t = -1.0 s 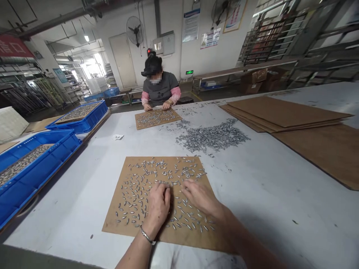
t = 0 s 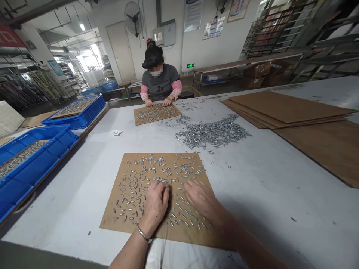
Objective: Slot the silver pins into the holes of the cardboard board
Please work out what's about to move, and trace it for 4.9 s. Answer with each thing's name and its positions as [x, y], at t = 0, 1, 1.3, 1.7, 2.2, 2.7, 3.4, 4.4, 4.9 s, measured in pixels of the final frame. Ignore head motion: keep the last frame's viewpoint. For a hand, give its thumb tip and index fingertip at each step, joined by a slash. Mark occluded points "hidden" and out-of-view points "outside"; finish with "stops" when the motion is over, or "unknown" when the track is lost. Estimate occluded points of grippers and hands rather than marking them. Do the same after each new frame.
left hand: [166, 188]/[171, 190] [168, 188]/[171, 191] [169, 189]/[172, 191] [166, 188]/[170, 190] [166, 187]/[170, 189] [173, 185]/[176, 188] stops
right hand: [188, 190]/[186, 194] [197, 189]/[197, 197] [199, 195]/[201, 205] [210, 191]/[209, 199] [194, 186]/[193, 191] [200, 190]/[194, 194] [191, 185]/[188, 190] [194, 190]/[193, 197] [192, 190]/[192, 196]

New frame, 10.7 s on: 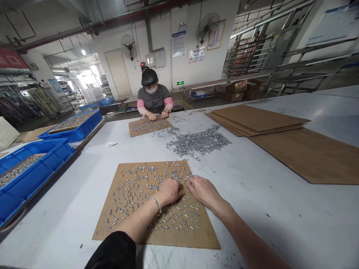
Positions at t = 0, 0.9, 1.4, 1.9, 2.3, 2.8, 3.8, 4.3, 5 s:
left hand: [181, 192]/[178, 193] [174, 187]/[175, 189] [157, 186]/[157, 192] [140, 189]/[141, 195] [135, 189]/[137, 192] [134, 190]/[136, 193] [149, 193]/[151, 199] [175, 187]/[175, 187] [175, 191]/[177, 193]

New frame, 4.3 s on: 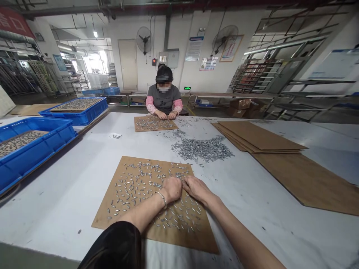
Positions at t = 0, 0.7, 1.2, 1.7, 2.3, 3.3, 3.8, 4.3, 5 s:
left hand: [178, 186]/[177, 186] [177, 190]/[178, 192] [164, 174]/[166, 178] [173, 176]/[172, 178] [172, 177]/[172, 179] [176, 188]/[174, 188] [160, 177]/[160, 179] [155, 183]/[155, 187] [155, 187]/[155, 189]
right hand: [184, 185]/[185, 189] [192, 184]/[189, 185] [188, 182]/[188, 186] [192, 183]/[192, 188] [183, 181]/[184, 186] [191, 184]/[192, 190] [182, 186]/[183, 191] [175, 185]/[178, 191] [169, 190]/[171, 196]

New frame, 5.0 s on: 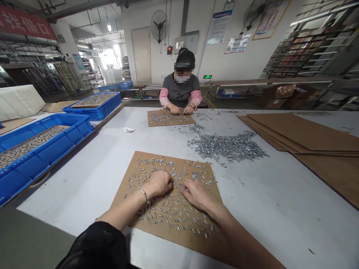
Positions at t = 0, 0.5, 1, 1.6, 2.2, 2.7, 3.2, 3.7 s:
left hand: [169, 184]/[168, 186] [171, 189]/[169, 190] [156, 182]/[158, 185] [154, 181]/[154, 185] [163, 180]/[163, 183] [159, 174]/[159, 178] [145, 172]/[148, 177] [142, 170]/[145, 175]
right hand: [183, 189]/[186, 195] [183, 191]/[184, 196] [182, 188]/[183, 193] [178, 186]/[180, 191] [179, 180]/[179, 186] [175, 182]/[176, 188] stops

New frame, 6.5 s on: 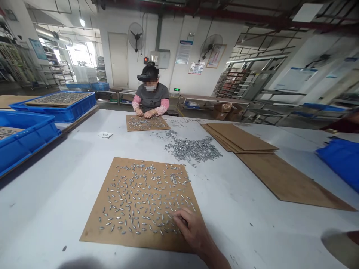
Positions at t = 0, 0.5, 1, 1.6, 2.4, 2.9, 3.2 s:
right hand: [175, 215]/[174, 222] [173, 196]/[171, 202] [167, 188]/[169, 194] [170, 188]/[173, 195] [170, 195]/[171, 200] [164, 190]/[166, 196] [165, 191]/[167, 196]

